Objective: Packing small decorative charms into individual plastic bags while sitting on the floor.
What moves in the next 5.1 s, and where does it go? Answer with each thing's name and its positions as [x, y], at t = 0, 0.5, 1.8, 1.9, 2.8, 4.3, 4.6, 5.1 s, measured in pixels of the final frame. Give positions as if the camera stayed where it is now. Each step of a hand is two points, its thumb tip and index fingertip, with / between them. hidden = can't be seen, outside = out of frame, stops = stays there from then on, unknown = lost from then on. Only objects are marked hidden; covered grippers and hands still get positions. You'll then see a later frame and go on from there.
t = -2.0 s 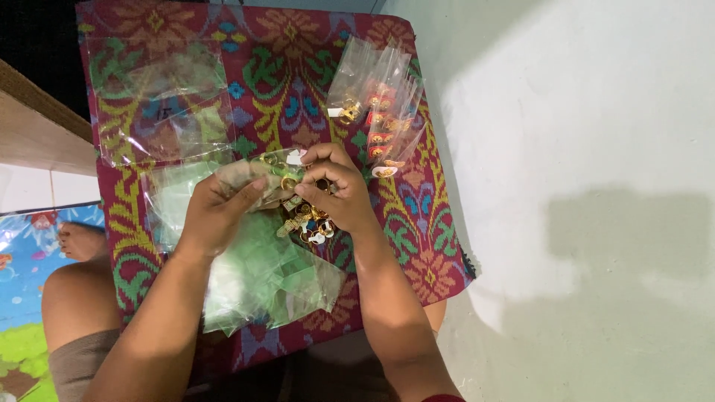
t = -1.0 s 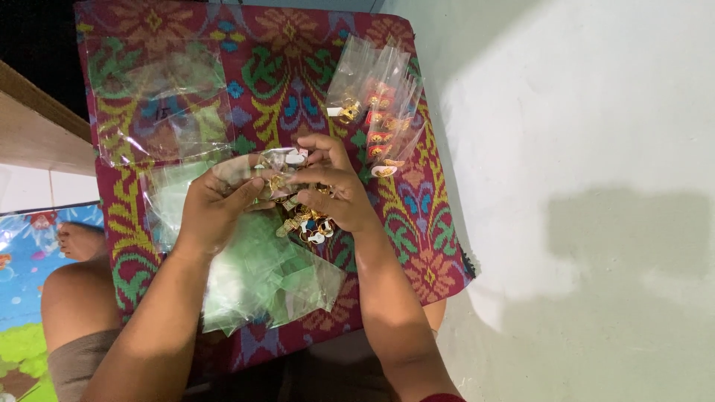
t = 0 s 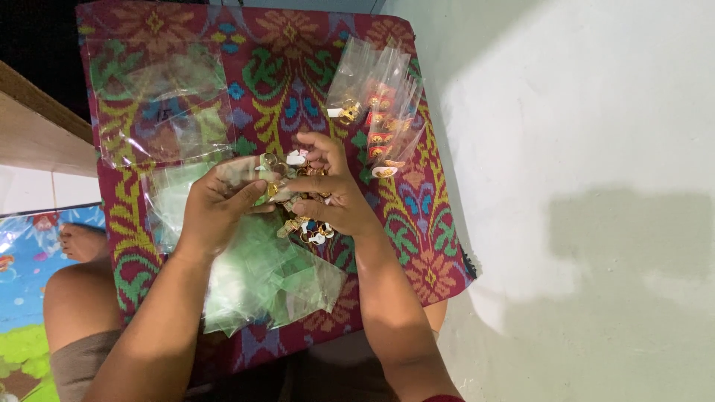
left hand: [259, 182]/[257, 162] [271, 195]/[260, 163] [271, 194]/[258, 162] [272, 195]/[258, 163] [274, 195]/[255, 158] [276, 195]/[258, 159] [267, 186]/[259, 159] [270, 194]/[260, 162]
right hand: [291, 208]/[284, 191] [288, 202]/[285, 182] [290, 203]/[286, 195] [291, 201]/[287, 193] [283, 201]/[282, 191] [281, 200]/[281, 182] [286, 194]/[289, 181] [284, 206]/[283, 181]

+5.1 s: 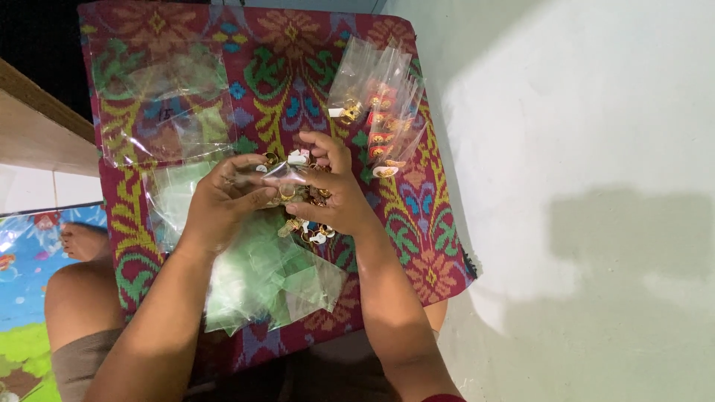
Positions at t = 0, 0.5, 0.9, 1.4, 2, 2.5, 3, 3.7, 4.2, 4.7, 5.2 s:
thin gold ring: [286, 193] [280, 191] [280, 190] [277, 189] hidden hidden [265, 179] [273, 187] [272, 182] [265, 185] [274, 187]
left hand: [271, 193]/[261, 161] [268, 187]/[259, 163] [268, 189]/[259, 162] [266, 185]/[255, 158] [267, 190]/[255, 157] [271, 195]/[259, 158] [270, 190]/[255, 155] [260, 183]/[251, 149] [268, 192]/[258, 155] [268, 194]/[256, 154] [264, 185]/[250, 155]
right hand: [285, 205]/[284, 180] [288, 208]/[291, 188] [281, 210]/[282, 182] [283, 207]/[290, 185] [282, 210]/[283, 181] [280, 213]/[278, 178] [278, 214]/[278, 188] [279, 213]/[280, 194] [280, 212]/[278, 187] [275, 218]/[270, 187] [280, 215]/[276, 194]

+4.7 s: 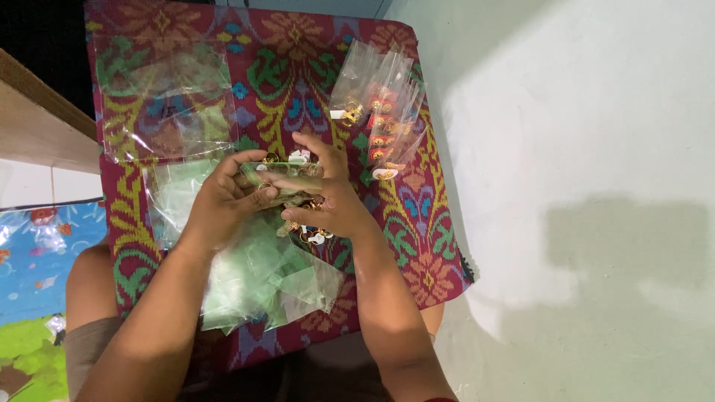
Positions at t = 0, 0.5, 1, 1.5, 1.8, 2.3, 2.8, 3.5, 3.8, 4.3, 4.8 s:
small clear plastic bag: [281, 181] [287, 178] [291, 175] [290, 178] [291, 177] [291, 180] [292, 179] [303, 176] [307, 177] [338, 167] [366, 95]
thin gold ring: [269, 184] [278, 186] [281, 178] [287, 185] [276, 183] [274, 186] [274, 186] [293, 183] [289, 184] [321, 176] [357, 126]
left hand: [272, 193]/[261, 154] [268, 185]/[255, 154] [270, 184]/[267, 161] [273, 186]/[266, 162] [279, 196]/[267, 160] [282, 202]/[273, 163] [282, 200]/[273, 161] [277, 191]/[270, 157] [278, 198]/[270, 169] [280, 204]/[277, 173] [259, 188]/[262, 188]
right hand: [279, 217]/[275, 186] [283, 214]/[281, 193] [287, 212]/[282, 172] [288, 203]/[295, 177] [287, 210]/[287, 185] [283, 220]/[276, 184] [285, 212]/[281, 182] [306, 190]/[313, 171] [309, 185]/[321, 160] [348, 160]/[340, 156] [367, 101]/[365, 97]

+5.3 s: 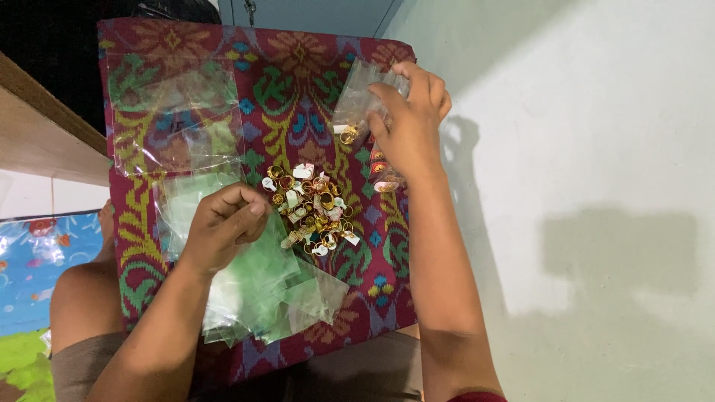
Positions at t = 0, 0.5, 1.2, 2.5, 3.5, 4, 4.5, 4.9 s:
small clear plastic bag: hidden hidden hidden [224, 205] [229, 199] [217, 198] [204, 203] [218, 206]
left hand: [256, 208]/[264, 212] [227, 186]/[227, 192] [204, 197]/[187, 185] [218, 211]/[228, 199] [227, 191]/[223, 187] [205, 182]/[193, 171] [162, 187]/[147, 183] [197, 186]/[180, 178]
right hand: [370, 118]/[370, 91] [291, 237]/[302, 173] [306, 193]/[305, 182] [300, 190]/[293, 176] [310, 201]/[309, 194] [330, 249]/[334, 220] [321, 194]/[322, 174] [306, 205]/[301, 185]

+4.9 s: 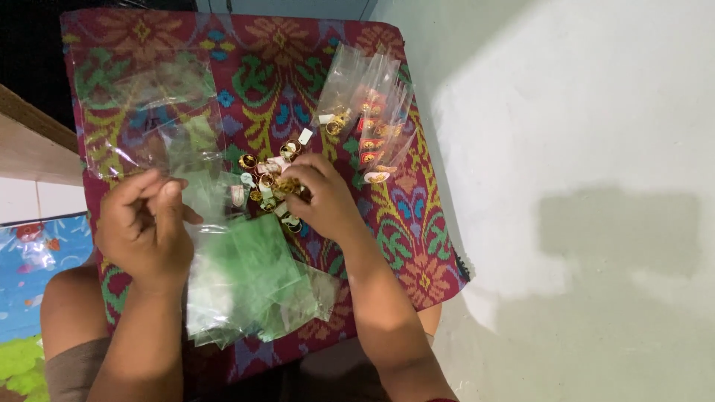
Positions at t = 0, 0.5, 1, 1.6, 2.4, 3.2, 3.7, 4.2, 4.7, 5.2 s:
small clear plastic bag: [195, 203] [179, 205] [175, 201] [203, 195] [187, 192] [258, 204] [261, 205] [265, 211] [261, 211] [258, 209]
gold ring with wide ornament: hidden hidden hidden [314, 160] [313, 165] [302, 171] [303, 177] [304, 179] [289, 187] [285, 192]
left hand: [172, 183]/[152, 175] [126, 170]/[103, 169] [112, 181]/[71, 187] [202, 178]/[192, 171] [180, 160]/[170, 151] [257, 202]/[253, 198] [259, 206]/[245, 202] [268, 211]/[253, 205] stops
right hand: [290, 199]/[284, 179] [297, 191]/[295, 173] [309, 179]/[308, 159] [315, 174]/[298, 172] [309, 175]/[302, 183] [295, 190]/[288, 189] [297, 190]/[309, 166] [301, 185]/[317, 174] [287, 191]/[304, 185] [280, 203]/[284, 181]

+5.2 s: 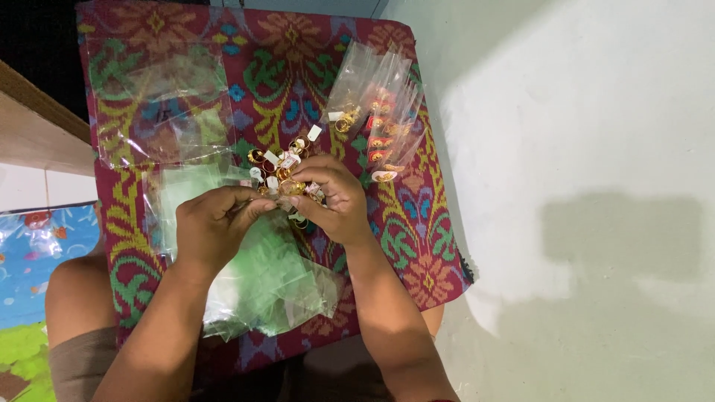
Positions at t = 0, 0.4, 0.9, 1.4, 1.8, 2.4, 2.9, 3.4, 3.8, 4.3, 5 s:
gold ring with wide ornament: [294, 188] [287, 190] [278, 198] [275, 196] [277, 200] [279, 200] [273, 197] [286, 191] [285, 190] [274, 194] [275, 198]
left hand: [272, 203]/[261, 197] [273, 202]/[260, 195] [273, 203]/[267, 192] [268, 199]/[265, 188] [264, 202]/[262, 192] [278, 207]/[268, 188] [274, 204]/[264, 185] stops
right hand: [288, 198]/[293, 177] [290, 198]/[289, 173] [282, 204]/[280, 188] [282, 207]/[280, 185] [282, 205]/[283, 194] [280, 203]/[279, 192] [282, 204]/[283, 188] [285, 200]/[292, 187] [284, 201]/[295, 190] [284, 199]/[288, 193] [286, 205]/[284, 191]

